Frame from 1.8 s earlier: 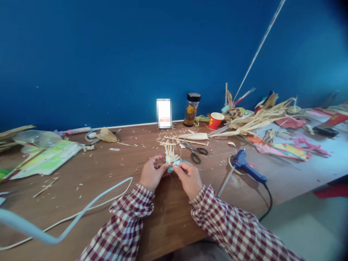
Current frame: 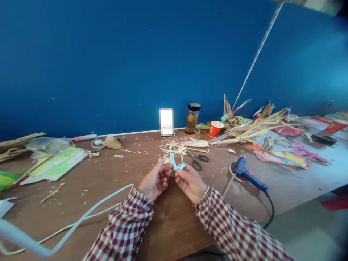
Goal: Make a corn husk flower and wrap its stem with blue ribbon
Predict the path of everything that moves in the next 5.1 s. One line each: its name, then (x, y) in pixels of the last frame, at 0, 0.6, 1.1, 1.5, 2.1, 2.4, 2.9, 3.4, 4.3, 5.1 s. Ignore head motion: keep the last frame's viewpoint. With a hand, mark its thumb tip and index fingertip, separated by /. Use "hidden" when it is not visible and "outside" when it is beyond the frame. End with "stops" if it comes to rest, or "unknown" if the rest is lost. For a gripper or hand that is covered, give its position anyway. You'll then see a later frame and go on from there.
left hand: (162, 159)/(172, 166) (169, 165)/(170, 169) (172, 167)/(171, 171) (174, 169)/(172, 174) (174, 169)/(171, 172) (172, 169)/(169, 172) (172, 166)/(171, 169) (175, 167)/(174, 166) (173, 167)/(172, 166) (176, 169)/(173, 166)
right hand: (179, 170)/(181, 167) (175, 174)/(176, 168) (175, 171)/(174, 170) (176, 171)/(175, 172) (177, 171)/(178, 173) (176, 176)/(176, 178) (175, 177)/(178, 176) (177, 171)/(183, 170) (175, 174)/(180, 172) (176, 173)/(179, 167)

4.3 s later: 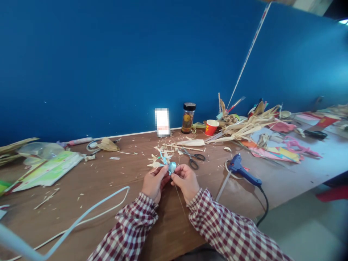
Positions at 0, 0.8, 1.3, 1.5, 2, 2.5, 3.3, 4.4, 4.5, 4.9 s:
corn husk flower branch on wire stem: (163, 161) (163, 162) (169, 159) (167, 159) (165, 160) (167, 162) (165, 161) (156, 159) stops
left hand: (169, 167)/(168, 166) (172, 169)/(169, 166) (176, 172)/(175, 167) (174, 171)/(173, 168) (171, 171)/(171, 172) (174, 170)/(172, 174) (173, 171)/(172, 176) (164, 169)/(161, 172) stops
right hand: (171, 174)/(176, 172) (171, 172)/(175, 167) (176, 168)/(182, 166) (175, 168)/(180, 167) (173, 171)/(178, 168) (175, 167)/(179, 163) (183, 162)/(185, 157) (200, 190)/(198, 191) (196, 190)/(198, 193) unknown

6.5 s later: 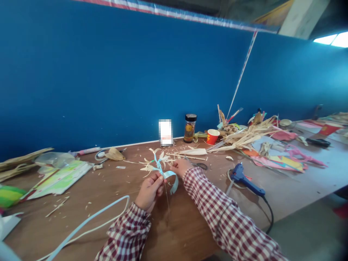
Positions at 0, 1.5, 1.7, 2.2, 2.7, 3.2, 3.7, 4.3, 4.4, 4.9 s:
corn husk flower branch on wire stem: (158, 165) (164, 168) stops
light blue ribbon: (173, 178) (174, 182) (174, 181) (174, 186) (174, 186) (173, 180) (173, 184) (172, 187) stops
small corn husk flower sprig: (170, 163) (180, 164) (180, 164) (173, 166) (173, 166) (174, 165) (174, 165) (170, 165) (172, 165) (172, 166)
left hand: (165, 176)/(163, 180) (172, 180)/(170, 182) (171, 179)/(169, 181) (172, 180)/(169, 181) (173, 180)/(171, 181) (174, 181)/(171, 180) (172, 180)/(171, 183) (169, 178)/(168, 180) stops
right hand: (171, 167)/(174, 168) (175, 168)/(175, 168) (177, 167)/(177, 168) (171, 174)/(173, 173) (171, 173)/(173, 174) (173, 171)/(175, 174) (172, 172)/(174, 174) (169, 177)/(169, 177) (169, 177)/(169, 179) (171, 178)/(171, 180)

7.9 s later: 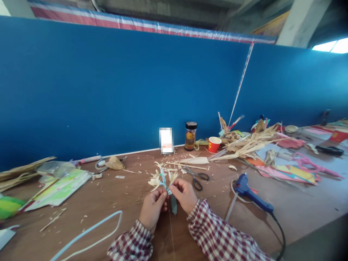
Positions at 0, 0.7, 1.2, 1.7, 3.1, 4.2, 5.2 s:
light blue ribbon: (173, 203) (174, 203) (174, 203) (174, 204) (175, 198) (177, 199) (181, 201)
small corn husk flower sprig: (173, 178) (174, 177) (173, 178) (173, 178) (181, 175) (182, 179) (181, 179)
right hand: (169, 186)/(170, 190) (170, 185)/(171, 190) (170, 185)/(171, 190) (170, 186)/(171, 191) (175, 180)/(176, 184) (185, 185)/(188, 177) (252, 197)/(253, 193)

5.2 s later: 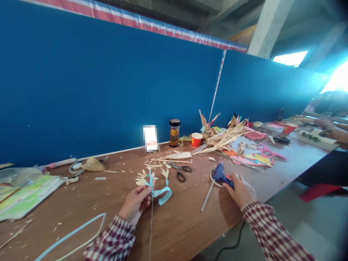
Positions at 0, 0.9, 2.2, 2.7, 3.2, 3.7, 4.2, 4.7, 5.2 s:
light blue ribbon: (165, 193) (165, 193) (165, 200) stops
blue hot glue gun: (222, 176) (228, 166) (172, 192) (170, 195) (171, 194) (172, 193) (173, 192) (171, 192) (171, 194)
right hand: (225, 182)/(227, 178) (235, 172)/(233, 167) (181, 194)/(175, 207) (179, 197)/(178, 212) (180, 197)/(179, 210) (180, 196)/(179, 209) (181, 195)/(180, 209) (180, 195)/(179, 210) (180, 198)/(179, 211)

